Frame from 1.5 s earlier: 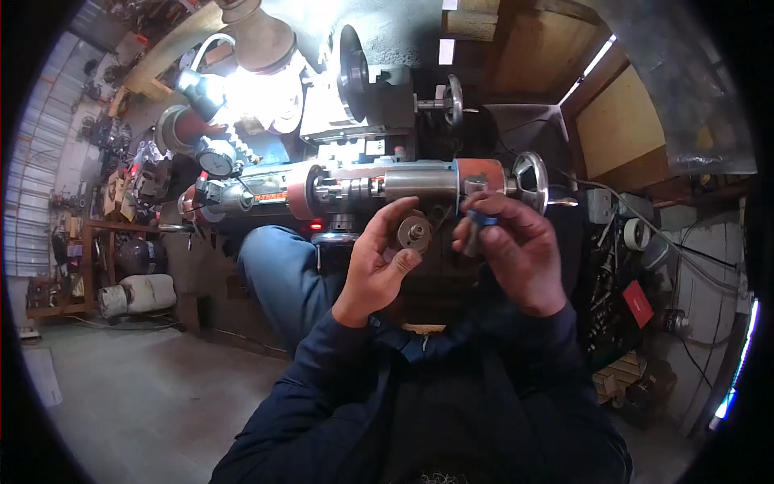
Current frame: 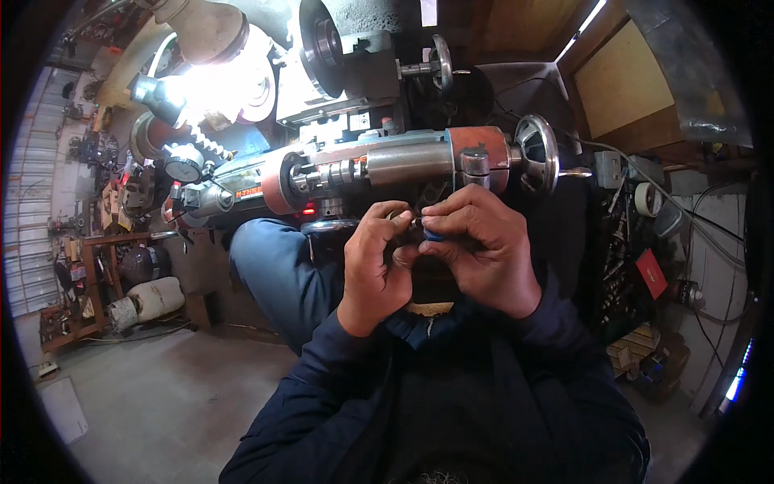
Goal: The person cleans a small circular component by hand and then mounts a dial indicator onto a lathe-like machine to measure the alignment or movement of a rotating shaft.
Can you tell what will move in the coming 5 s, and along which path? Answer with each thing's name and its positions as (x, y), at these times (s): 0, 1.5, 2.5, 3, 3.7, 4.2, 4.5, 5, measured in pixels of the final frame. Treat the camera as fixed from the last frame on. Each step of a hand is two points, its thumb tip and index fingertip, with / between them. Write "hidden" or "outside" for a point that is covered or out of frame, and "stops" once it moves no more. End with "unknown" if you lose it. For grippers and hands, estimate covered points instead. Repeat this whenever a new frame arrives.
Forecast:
small round metal component with shaft: (409, 226) (402, 252) (418, 233) (419, 247) (417, 239) (418, 249) (440, 296) (406, 265)
small blue and metal tool: (434, 234) (471, 229) (444, 236) hidden hidden hidden hidden (520, 215)
left hand: (413, 241)/(405, 217) (368, 239)/(410, 237) (428, 244)/(416, 220) (418, 244)/(422, 233) (422, 245)/(414, 232) (429, 261)/(417, 239) (422, 279)/(454, 279) (383, 238)/(420, 251)
right hand: (434, 241)/(437, 228) (473, 236)/(467, 211) (441, 246)/(444, 229) (444, 249)/(444, 236) (444, 246)/(446, 232) (445, 256)/(450, 245) (493, 313)/(501, 302) (515, 218)/(502, 207)

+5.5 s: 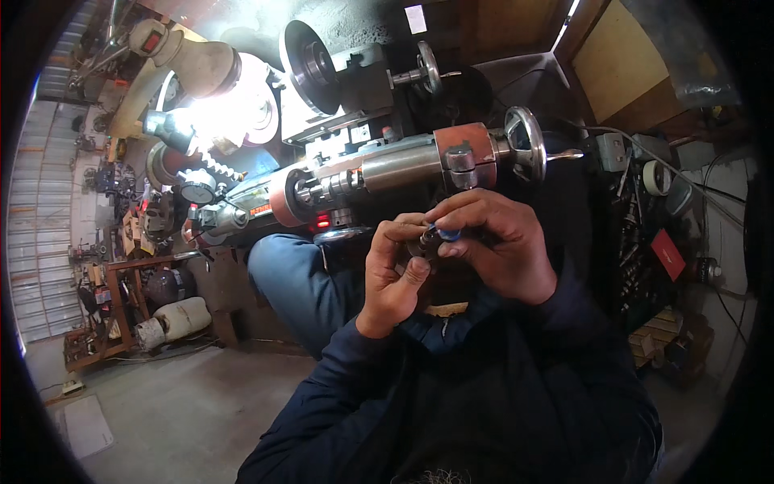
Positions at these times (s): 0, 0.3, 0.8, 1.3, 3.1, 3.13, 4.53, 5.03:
small round metal component with shaft: (423, 243) (421, 236) (419, 238) (422, 238) (421, 235) (421, 236) (452, 303) (423, 281)
left hand: (427, 258)/(421, 231) (436, 246)/(414, 225) (434, 246)/(413, 229) (428, 246)/(415, 230) (432, 246)/(418, 222) (429, 245)/(418, 222) (430, 290)/(457, 279) (405, 272)/(430, 251)
right hand: (449, 247)/(446, 225) (442, 245)/(445, 229) (440, 249)/(444, 232) (440, 248)/(445, 235) (435, 252)/(440, 230) (436, 250)/(441, 230) (496, 305)/(492, 286) (449, 290)/(430, 258)

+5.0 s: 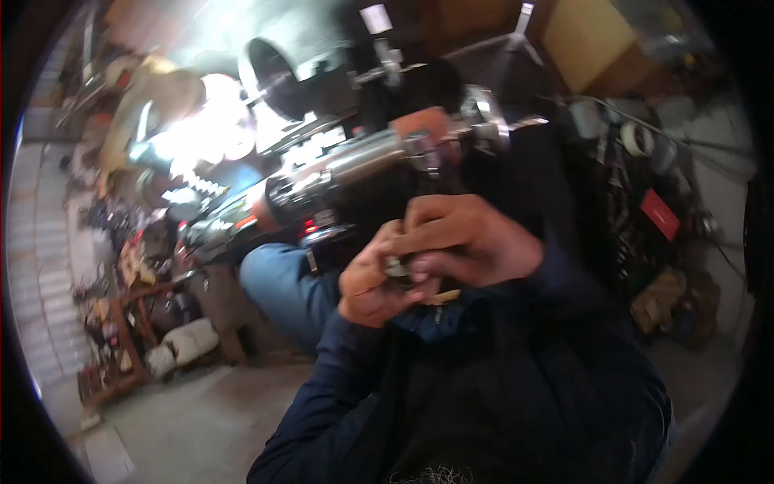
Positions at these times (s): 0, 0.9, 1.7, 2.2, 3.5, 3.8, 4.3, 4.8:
small round metal component with shaft: (398, 267) (252, 264) (267, 223) (260, 222) (266, 209) stops
left hand: (377, 260)/(402, 238) (242, 268)/(238, 256) (252, 224)/(252, 217) (258, 222)/(251, 214) (209, 259)/(215, 255) (184, 254)/(190, 238) (173, 302)/(178, 295) (175, 272)/(194, 250)
right hand: (419, 270)/(394, 241) (659, 209)/(668, 210) (505, 186)/(502, 167) (298, 229)/(266, 215) (265, 220)/(250, 203) stops

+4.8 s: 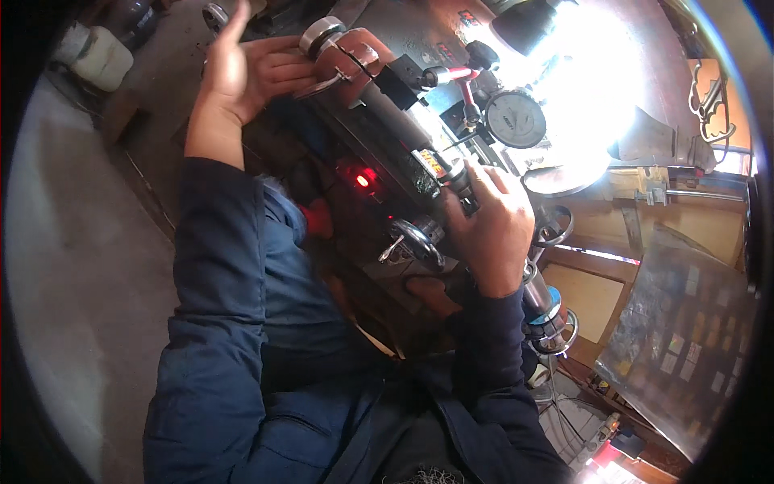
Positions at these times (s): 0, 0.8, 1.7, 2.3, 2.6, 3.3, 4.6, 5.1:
knurled metal tailstock knob: (321, 36) (307, 39) (324, 43) (311, 36) (321, 39) (313, 40) (309, 36) (305, 36)
left hand: (254, 5)/(305, 30) (288, 2)/(334, 5) (324, 25)/(330, 9) (313, 4)/(323, 10) (332, 7)/(339, 19) (327, 5)/(337, 19) (320, 2)/(328, 9) (301, 3)/(303, 10)
right hand: (455, 192)/(472, 161) (454, 193)/(468, 162) (460, 203)/(467, 162) (575, 277)/(592, 256) (571, 335)/(563, 328) (569, 315)/(567, 312) (582, 329)/(570, 330) (553, 306)/(547, 301)

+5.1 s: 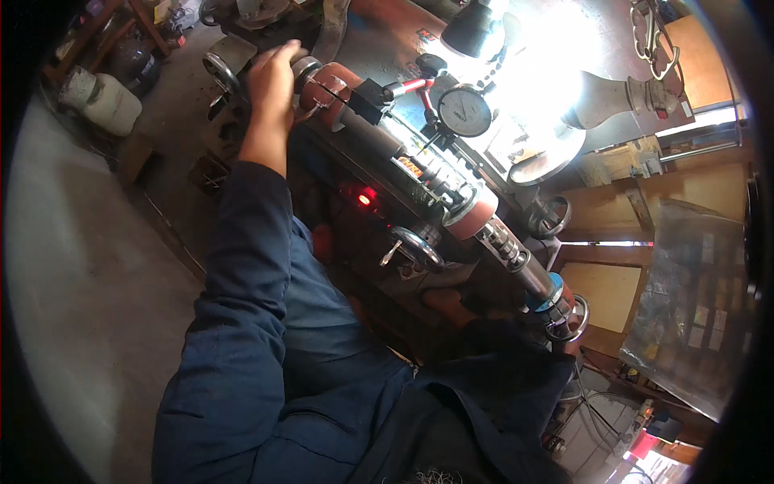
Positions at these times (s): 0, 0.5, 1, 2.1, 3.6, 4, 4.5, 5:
small round metal component with shaft: (438, 181) (438, 181) (434, 180) (398, 151) (418, 181) (436, 176) (444, 181) (448, 184)
black flashlight: hidden hidden hidden hidden hidden (604, 295) (437, 178) (424, 174)
left hand: (296, 45)/(299, 50) (429, 174)/(432, 169) (428, 173)/(434, 163) (396, 132)/(410, 141) (416, 173)/(417, 169) (435, 180)/(445, 167) (458, 193)/(461, 177) (463, 188)/(464, 176)
right hand: (567, 302)/(562, 299) (583, 338)/(571, 339) (599, 314)/(587, 313) (543, 430)/(540, 429) (569, 445)/(570, 456) (607, 311)/(644, 303) (421, 182)/(437, 152) (420, 171)/(413, 148)

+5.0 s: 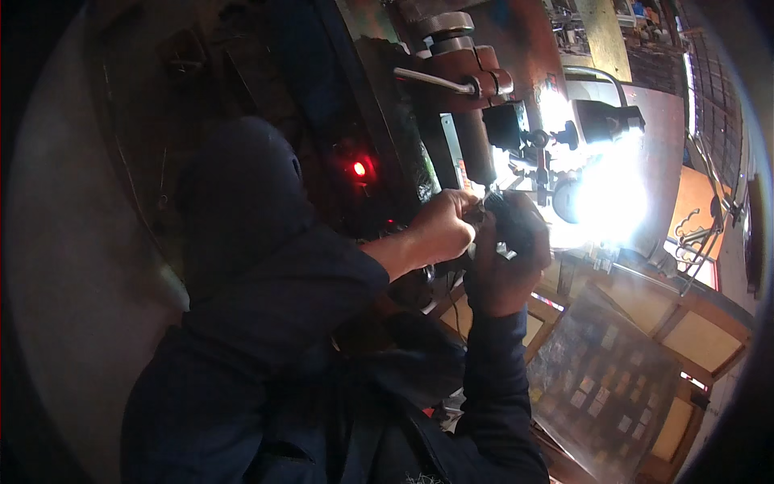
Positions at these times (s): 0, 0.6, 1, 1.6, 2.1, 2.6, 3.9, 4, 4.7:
black flashlight: (508, 221) (525, 257) (526, 381) hidden hidden (482, 382) (483, 382) (483, 382) (565, 381)
left hand: (492, 225)/(497, 215) (478, 225)/(490, 214) (485, 200)/(491, 196) (484, 197)/(478, 193) (479, 202)/(479, 191) (475, 201)/(489, 184) (482, 199)/(485, 186) (481, 199)/(485, 185) (487, 224)/(489, 199)
right hand: (501, 212)/(514, 193) (502, 246)/(540, 236) (543, 371)/(545, 362) (504, 344)/(501, 340) (475, 361)/(471, 361) (511, 366)/(504, 362) (519, 362)/(506, 358) (519, 361)/(506, 357) (571, 386)/(586, 376)

